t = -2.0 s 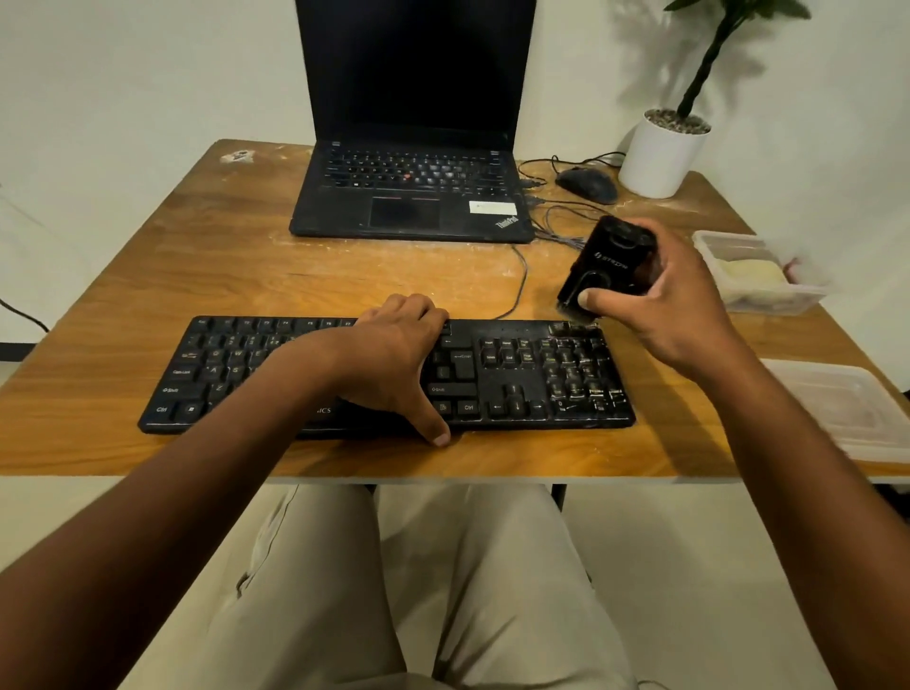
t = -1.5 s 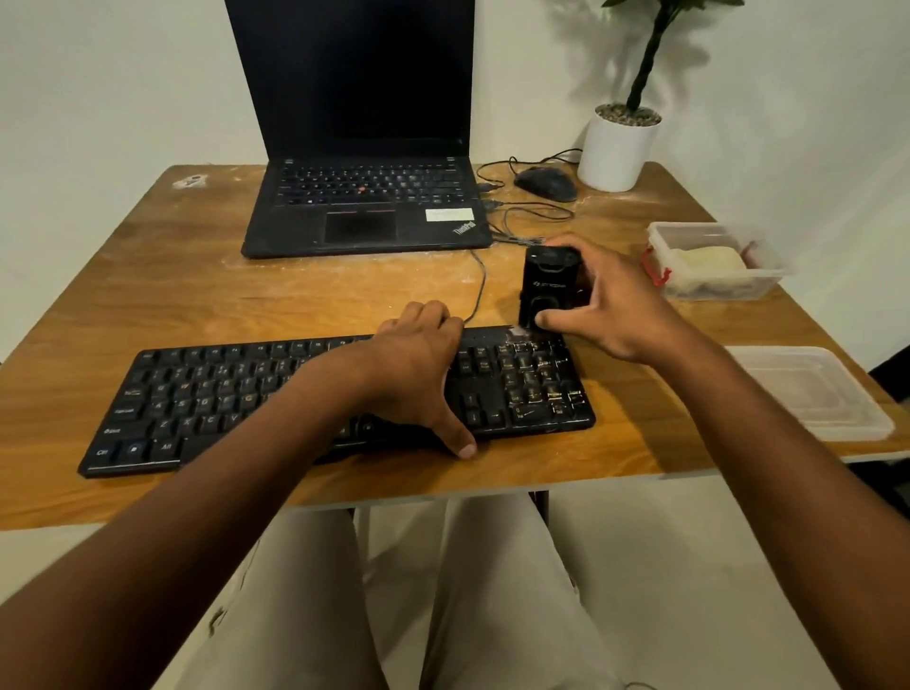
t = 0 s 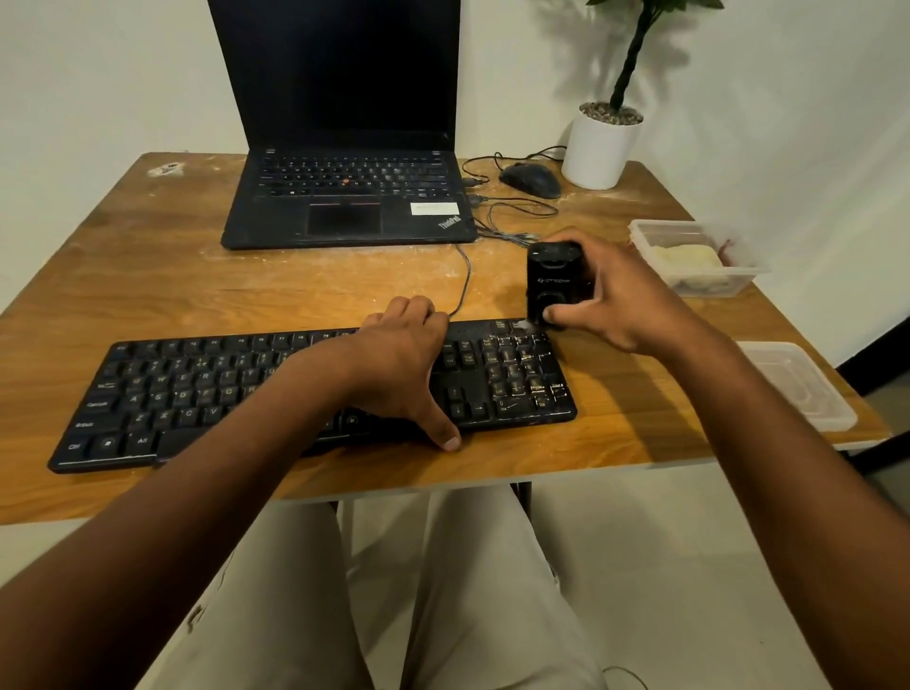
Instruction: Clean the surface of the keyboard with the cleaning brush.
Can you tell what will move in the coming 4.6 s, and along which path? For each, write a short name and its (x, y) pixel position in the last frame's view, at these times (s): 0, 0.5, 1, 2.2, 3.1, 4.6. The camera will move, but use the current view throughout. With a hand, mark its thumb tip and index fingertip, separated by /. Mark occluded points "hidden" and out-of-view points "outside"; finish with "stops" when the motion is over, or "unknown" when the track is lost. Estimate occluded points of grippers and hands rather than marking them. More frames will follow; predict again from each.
black cleaning brush: (555, 286) (553, 282) (554, 287) (508, 286) (539, 294) (521, 300)
right hand: (546, 319)/(537, 252) (547, 314)/(536, 249) (549, 323)/(534, 256) (505, 322)/(498, 249) (531, 328)/(523, 259) (513, 336)/(508, 262)

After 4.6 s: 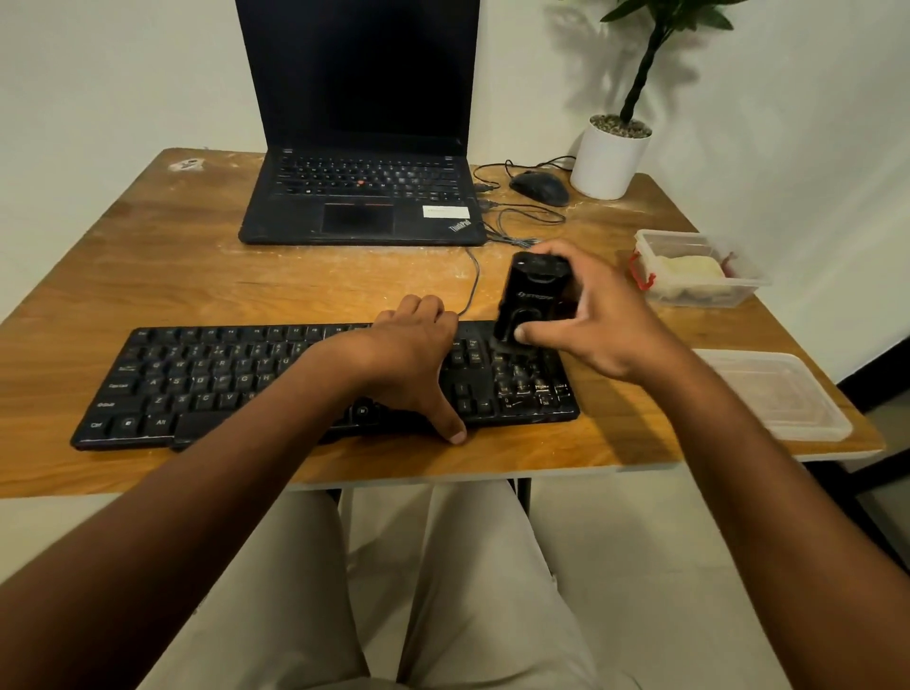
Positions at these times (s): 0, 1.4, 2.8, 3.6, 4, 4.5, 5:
black cleaning brush: (530, 302) (574, 320) (586, 338) (562, 345) (556, 352) (518, 299) (516, 293)
right hand: (521, 336)/(519, 264) (536, 335)/(573, 287) (543, 351)/(586, 308) (554, 378)/(549, 310) (551, 387)/(538, 322) (510, 333)/(508, 267) (510, 327)/(507, 260)

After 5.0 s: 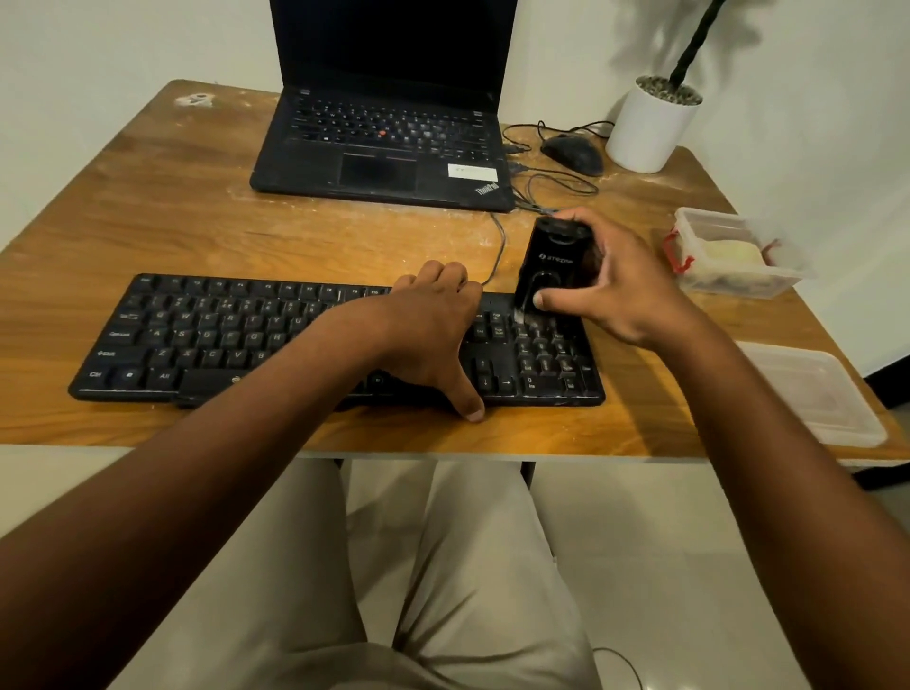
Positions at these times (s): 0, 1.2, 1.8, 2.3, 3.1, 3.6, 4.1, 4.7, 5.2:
black cleaning brush: (550, 266) (586, 249) (565, 236) (553, 236) (549, 267) (615, 329) (599, 324) (605, 316) (770, 319)
right hand: (539, 303)/(544, 229) (570, 284)/(586, 215) (552, 272)/(561, 200) (541, 269)/(552, 203) (536, 295)/(545, 229) (590, 370)/(624, 280) (583, 342)/(627, 262) (602, 313)/(626, 267) (781, 309)/(824, 283)

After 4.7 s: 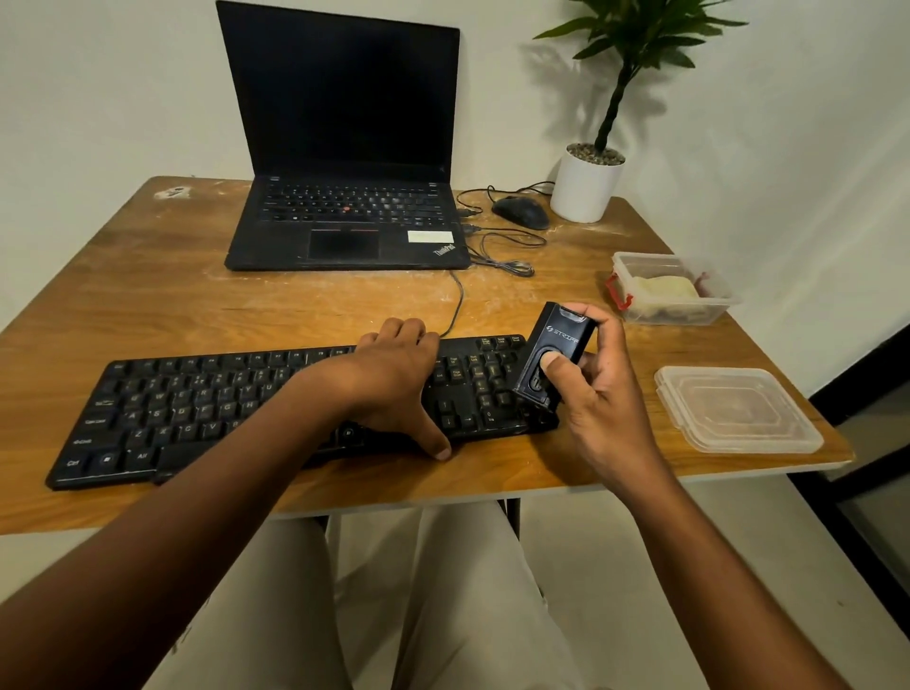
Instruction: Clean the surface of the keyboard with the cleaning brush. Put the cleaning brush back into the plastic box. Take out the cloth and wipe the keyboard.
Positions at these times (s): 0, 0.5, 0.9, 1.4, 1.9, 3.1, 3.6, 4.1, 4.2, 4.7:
black cleaning brush: (552, 356) (693, 345) (768, 364) (758, 386) (760, 393) (740, 399) stops
pale yellow cloth: (664, 290) (664, 290) (664, 290) (664, 290) (664, 290) (664, 290) (646, 294) (651, 279) (659, 268) (589, 222)
left hand: (448, 455)/(439, 348) (453, 454)/(444, 334) (456, 455)/(446, 333) (458, 459)/(444, 334) (465, 461)/(443, 333) (660, 334)/(651, 245) (657, 321)/(650, 246) (648, 312)/(639, 232) (645, 307)/(634, 225) (590, 244)/(556, 183)
right hand: (547, 354)/(562, 312) (699, 336)/(731, 310) (776, 351)/(803, 340) (756, 376)/(797, 369) (771, 379)/(799, 394) (672, 278)/(699, 244) (669, 298)/(680, 266) (680, 268)/(691, 246) (687, 249)/(697, 228) (625, 196)/(641, 160)

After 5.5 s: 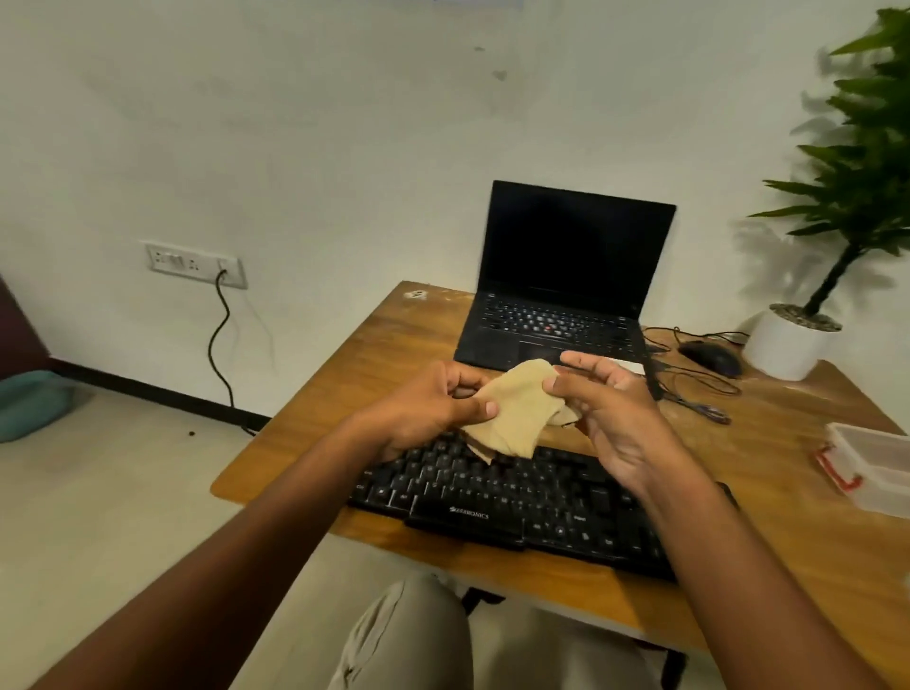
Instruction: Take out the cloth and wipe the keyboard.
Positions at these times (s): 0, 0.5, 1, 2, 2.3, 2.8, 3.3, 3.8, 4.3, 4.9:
pale yellow cloth: (515, 410) (467, 418) (452, 377) (385, 424) (423, 441) (420, 441) (409, 440) (388, 435) (373, 454) (401, 472)
left hand: (493, 410)/(506, 403) (443, 423)/(448, 410) (382, 501)/(381, 393) (365, 523)/(379, 394) (365, 523)/(381, 395) (365, 526)/(385, 398) stops
right hand: (544, 386)/(558, 359) (479, 413)/(475, 404) (459, 376)/(452, 357) (391, 439)/(384, 397) (439, 463)/(417, 420) (436, 466)/(414, 415) (420, 469)/(401, 417) (394, 468)/(377, 416) (379, 491)/(353, 442) (432, 511)/(393, 467)

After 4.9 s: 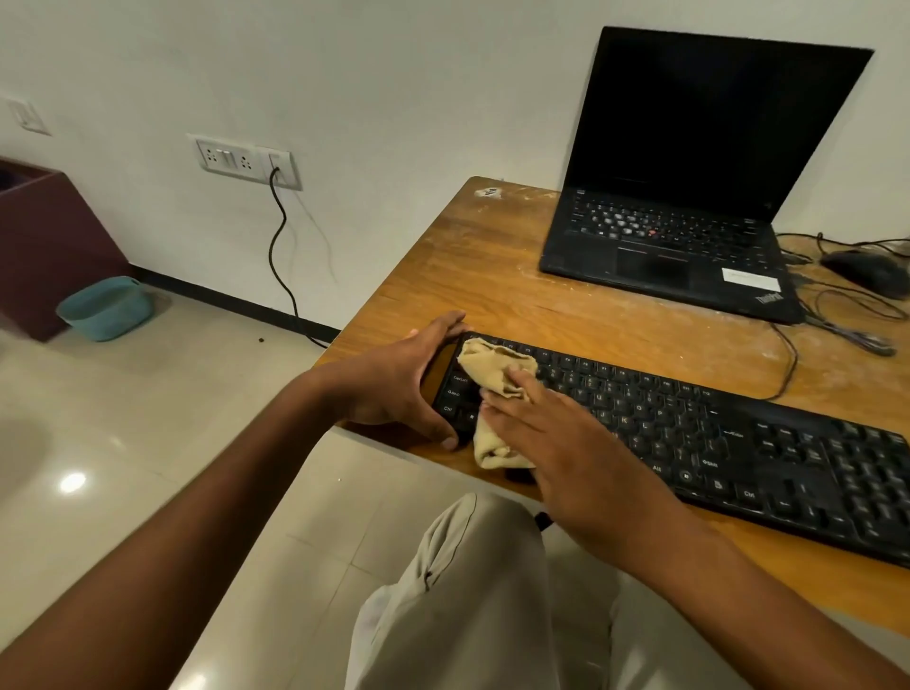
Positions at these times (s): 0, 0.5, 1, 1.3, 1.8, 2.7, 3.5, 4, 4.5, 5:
pale yellow cloth: (496, 396) (502, 379) (491, 354) (502, 383) (542, 388) (548, 393) (589, 348) (546, 351) (554, 361) (550, 367)
left hand: (453, 449)/(471, 313) (454, 451)/(471, 314) (457, 454)/(474, 313) (456, 452)/(474, 314) (459, 454)/(474, 315) (460, 453)/(474, 313) (497, 454)/(517, 314) (494, 459)/(518, 317) stops
right hand: (534, 441)/(485, 389) (527, 417)/(487, 360) (502, 394)/(472, 335) (544, 431)/(492, 386) (603, 437)/(531, 381) (612, 447)/(537, 384) (586, 377)/(575, 328) (554, 397)/(527, 334) (582, 408)/(539, 352) (583, 422)/(539, 368)

